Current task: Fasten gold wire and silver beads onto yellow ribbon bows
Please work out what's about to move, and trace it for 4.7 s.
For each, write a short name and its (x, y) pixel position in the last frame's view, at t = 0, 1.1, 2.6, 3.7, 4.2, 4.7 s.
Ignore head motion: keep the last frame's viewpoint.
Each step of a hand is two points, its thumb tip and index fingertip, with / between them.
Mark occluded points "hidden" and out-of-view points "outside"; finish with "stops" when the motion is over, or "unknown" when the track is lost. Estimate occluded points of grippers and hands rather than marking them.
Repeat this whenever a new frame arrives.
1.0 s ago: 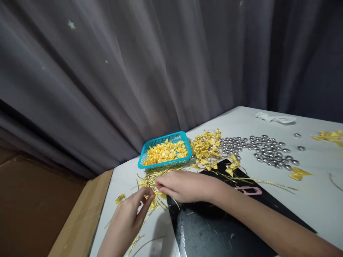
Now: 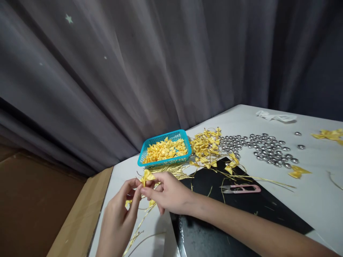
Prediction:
yellow ribbon bow: (147, 177) (151, 191) (197, 194) (223, 222) (224, 224) (196, 195)
short gold wire: hidden hidden (220, 218) (220, 218) (210, 196) (202, 178)
left hand: (141, 188)/(141, 186) (144, 192)/(144, 194) (197, 197)/(192, 195) (218, 216)/(220, 220) (219, 219)/(223, 223) (195, 198)/(193, 197)
right hand: (140, 192)/(146, 193) (158, 186)/(155, 191) (230, 213)/(225, 213) (223, 192)/(215, 192) (222, 212)/(216, 218) (211, 180)/(206, 181)

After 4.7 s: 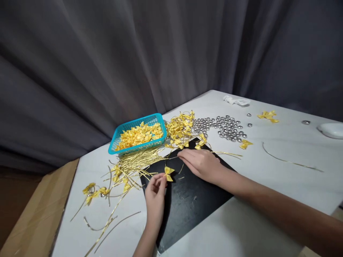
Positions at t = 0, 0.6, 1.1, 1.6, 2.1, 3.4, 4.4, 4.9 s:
yellow ribbon bow: (168, 173) (171, 176) (169, 173) (170, 174) (170, 174) (135, 206) (133, 225) (123, 223)
short gold wire: (175, 157) hidden hidden (175, 176) (175, 176) (176, 166) stops
left hand: (167, 176)/(166, 176) (171, 179)/(171, 178) (172, 178)/(170, 178) (169, 177)/(168, 176) (169, 177)/(167, 178) (147, 192)/(139, 203) (146, 208)/(135, 221) (130, 211)/(130, 211)
right hand: (182, 158)/(178, 159) (176, 177)/(175, 180) (177, 177)/(173, 181) (178, 178)/(174, 181) (179, 177)/(174, 181) (182, 169)/(178, 169) stops

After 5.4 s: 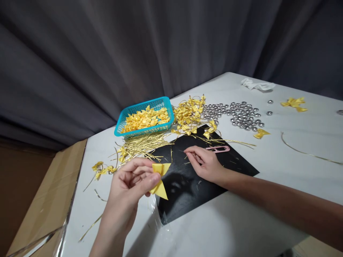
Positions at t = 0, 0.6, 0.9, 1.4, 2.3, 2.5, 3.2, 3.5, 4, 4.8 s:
yellow ribbon bow: (160, 178) (177, 165) (175, 164) (169, 159) (177, 164) stops
short gold wire: (182, 151) (184, 150) (181, 155) (180, 156) hidden hidden hidden hidden (183, 165) (180, 166)
left hand: (159, 173)/(150, 167) (179, 166)/(176, 162) (175, 165)/(176, 166) (174, 162)/(170, 159) (180, 166)/(178, 165) (179, 165)/(181, 168) (179, 165)/(177, 164) (178, 165)/(178, 166) (176, 165)/(173, 167) (175, 165)/(173, 166)
right hand: (189, 154)/(185, 155) (190, 153)/(187, 153) (188, 157)/(184, 158) (187, 159)/(183, 159) (185, 163)/(181, 164) (185, 163)/(180, 163) (188, 162)/(182, 163) (185, 162)/(182, 164) (188, 166)/(186, 171) (186, 167)/(182, 171)

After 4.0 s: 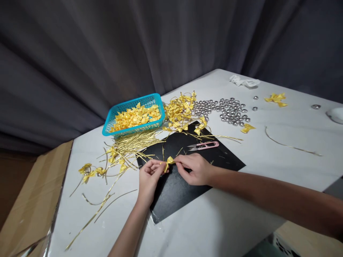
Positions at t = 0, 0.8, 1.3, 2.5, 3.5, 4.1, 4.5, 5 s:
left hand: (167, 163)/(164, 165) (166, 162)/(164, 164) (166, 163)/(164, 164) (167, 163)/(165, 161) (168, 163)/(168, 158) (168, 164)/(165, 162) (167, 163)/(165, 162) (168, 172)/(170, 167)

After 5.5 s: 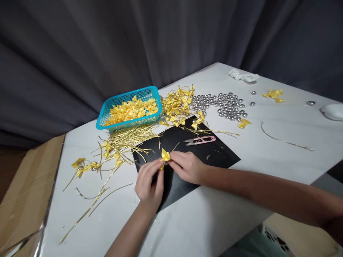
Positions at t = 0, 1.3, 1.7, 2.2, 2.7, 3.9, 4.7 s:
left hand: (160, 167)/(164, 163) (165, 170)/(172, 167) (165, 170)/(170, 166) (162, 163)/(165, 161) (166, 165)/(170, 164) (159, 162)/(162, 160) (164, 161)/(166, 160)
right hand: (169, 161)/(167, 164) (169, 164)/(167, 170) (169, 164)/(169, 170) (169, 154)/(167, 153) (168, 153)/(168, 156) (166, 154)/(164, 156) (169, 160)/(166, 163)

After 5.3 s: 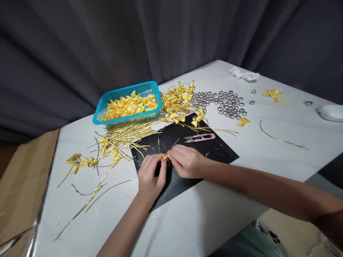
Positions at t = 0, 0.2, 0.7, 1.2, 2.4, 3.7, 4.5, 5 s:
yellow ribbon bow: (165, 158) (164, 158) (167, 157) (173, 156) (171, 160) (169, 177) (164, 173) (165, 173)
short gold wire: hidden hidden hidden (179, 140) (169, 151) (178, 158) (165, 149) (165, 150)
silver bead: hidden hidden hidden hidden hidden (210, 108) (173, 139) (171, 143)
left hand: (164, 160)/(168, 159) (164, 160)/(167, 158) (166, 160)/(170, 159) (169, 160)/(172, 159) (171, 154)/(171, 157) (175, 156)/(174, 160) (161, 150)/(162, 159) (162, 151)/(161, 160)
right hand: (171, 157)/(167, 162) (170, 158)/(168, 162) (166, 147)/(165, 151) (187, 117)/(185, 121) (169, 146)/(168, 150) (209, 111)/(205, 110) (174, 139)/(173, 137) (172, 144)/(171, 141)

